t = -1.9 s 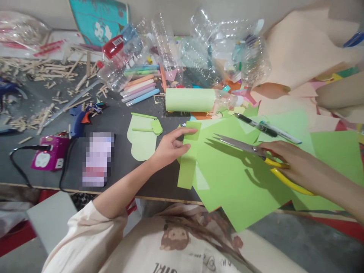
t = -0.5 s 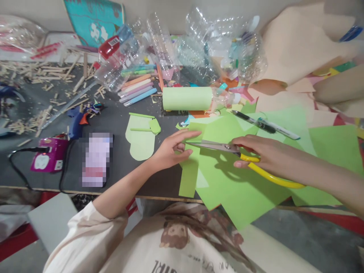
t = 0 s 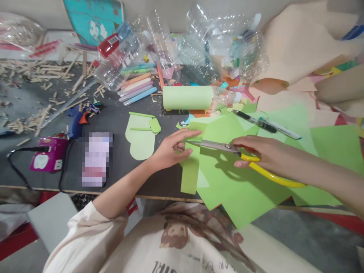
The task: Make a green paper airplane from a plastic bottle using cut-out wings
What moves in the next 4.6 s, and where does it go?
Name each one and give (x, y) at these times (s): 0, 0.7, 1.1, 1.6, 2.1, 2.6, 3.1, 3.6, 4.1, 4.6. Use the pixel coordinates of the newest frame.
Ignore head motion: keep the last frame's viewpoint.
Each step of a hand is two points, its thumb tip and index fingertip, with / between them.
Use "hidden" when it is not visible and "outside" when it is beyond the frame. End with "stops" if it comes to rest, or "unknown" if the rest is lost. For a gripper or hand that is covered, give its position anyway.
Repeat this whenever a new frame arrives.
scissors with red and yellow handles: (233, 149) (244, 142) (254, 143) (260, 141) stops
green paper strip: (192, 159) (187, 147) (182, 142) (184, 152) (187, 138) (154, 115) (167, 122) (169, 123) (169, 128) (175, 123)
plastic bottle wrapped in green paper: (195, 98) (195, 98) (195, 98) (195, 98) (195, 98) (200, 96) (221, 167) (230, 176) (248, 163) (237, 157)
left hand: (189, 151)/(201, 134) (184, 141)/(192, 122) (180, 136)/(184, 118) (188, 137)/(190, 134) (189, 135)/(180, 138) (153, 113)/(147, 122) (173, 121)/(161, 120) (178, 123)/(166, 125) (181, 125)/(168, 127) (182, 124)/(172, 127)
right hand: (230, 161)/(228, 152) (244, 153)/(242, 144) (265, 147)/(256, 140) (188, 165)/(190, 171) (189, 140)/(199, 150) (212, 109)/(213, 85) (235, 136)/(212, 139) (225, 148)/(233, 144) (232, 138)/(226, 127) (219, 139)/(215, 121)

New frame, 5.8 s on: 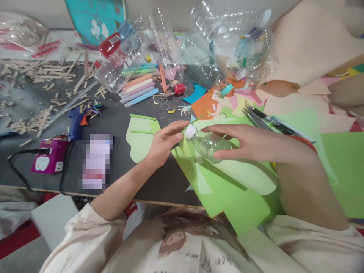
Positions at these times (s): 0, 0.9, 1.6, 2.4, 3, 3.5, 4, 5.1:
plastic bottle wrapped in green paper: (236, 161) (238, 158) (231, 143) (235, 143) (232, 143) stops
left hand: (183, 135)/(185, 125) (191, 157)/(193, 137) (191, 153)/(192, 132) (191, 153)/(191, 136) (192, 154)/(193, 137) (193, 154)/(192, 136) (190, 154)/(190, 133) (180, 128)/(181, 127)
right hand: (210, 155)/(198, 131) (214, 162)/(202, 129) (211, 150)/(200, 120) (214, 128)/(205, 129) (194, 156)/(196, 133) (193, 153)/(196, 130) (194, 150)/(195, 132) (193, 146)/(195, 130)

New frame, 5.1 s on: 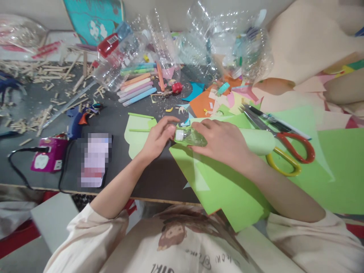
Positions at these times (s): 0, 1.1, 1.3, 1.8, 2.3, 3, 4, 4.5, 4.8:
left hand: (178, 126)/(179, 125) (182, 128)/(176, 133) (182, 129)/(173, 133) (176, 136)/(173, 131) (182, 130)/(173, 126) (183, 133)/(172, 125) (183, 132)/(173, 128) (183, 132)/(173, 129) (182, 127)/(174, 132)

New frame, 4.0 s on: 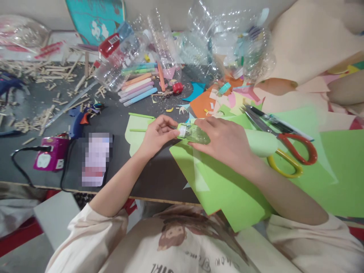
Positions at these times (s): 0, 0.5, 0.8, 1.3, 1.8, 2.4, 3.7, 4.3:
green paper strip: (181, 137) (180, 137) (180, 138) (179, 140) (183, 129) (180, 138) (181, 126) (181, 127)
left hand: (183, 133)/(173, 128) (183, 132)/(173, 129) (181, 127)/(174, 132) (181, 130)/(182, 128) (183, 128)/(181, 132) (181, 126)/(179, 126) (177, 132)/(175, 133) (178, 133)/(176, 136)

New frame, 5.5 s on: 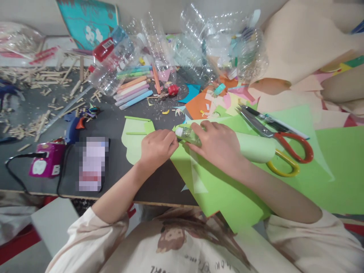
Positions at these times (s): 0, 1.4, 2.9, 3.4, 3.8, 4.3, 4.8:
green paper strip: (178, 133) (179, 138) (178, 138) (179, 130) (183, 133) (177, 142) (185, 150)
plastic bottle wrapped in green paper: (227, 142) (229, 143) (223, 150) (231, 143) (241, 139) (245, 112) (211, 104)
left hand: (172, 137)/(172, 144) (172, 138)/(171, 146) (167, 134)/(182, 135) (174, 139)/(176, 126) (183, 140)/(179, 132) (174, 131)/(175, 137) (184, 143)/(176, 142)
right hand: (191, 143)/(193, 129) (188, 142)/(192, 127) (183, 151)/(183, 135) (189, 147)/(190, 131) (196, 148)/(194, 130) (196, 124)/(199, 110) (225, 109)/(222, 97)

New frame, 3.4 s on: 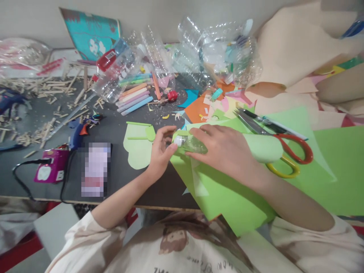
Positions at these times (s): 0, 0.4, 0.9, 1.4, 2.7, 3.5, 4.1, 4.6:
green paper strip: (179, 135) (183, 138) (177, 146) (185, 154) (188, 146) stops
plastic bottle wrapped in green paper: (230, 146) (240, 141) (242, 115) (209, 108) (215, 116) stops
black pen: hidden hidden hidden hidden (312, 107) (231, 142) (230, 142) (233, 140)
left hand: (174, 143)/(176, 130) (184, 143)/(180, 136) (174, 135)/(175, 141) (184, 146)/(176, 146) (191, 158)/(193, 138) (194, 162)/(192, 132) (192, 160)/(190, 129) (191, 160)/(193, 130)
right hand: (189, 150)/(190, 135) (197, 151)/(194, 134) (196, 128)/(198, 114) (223, 113)/(220, 102) (288, 120)/(284, 106) (203, 137)/(204, 139) (202, 138)/(204, 142) (207, 136)/(207, 140)

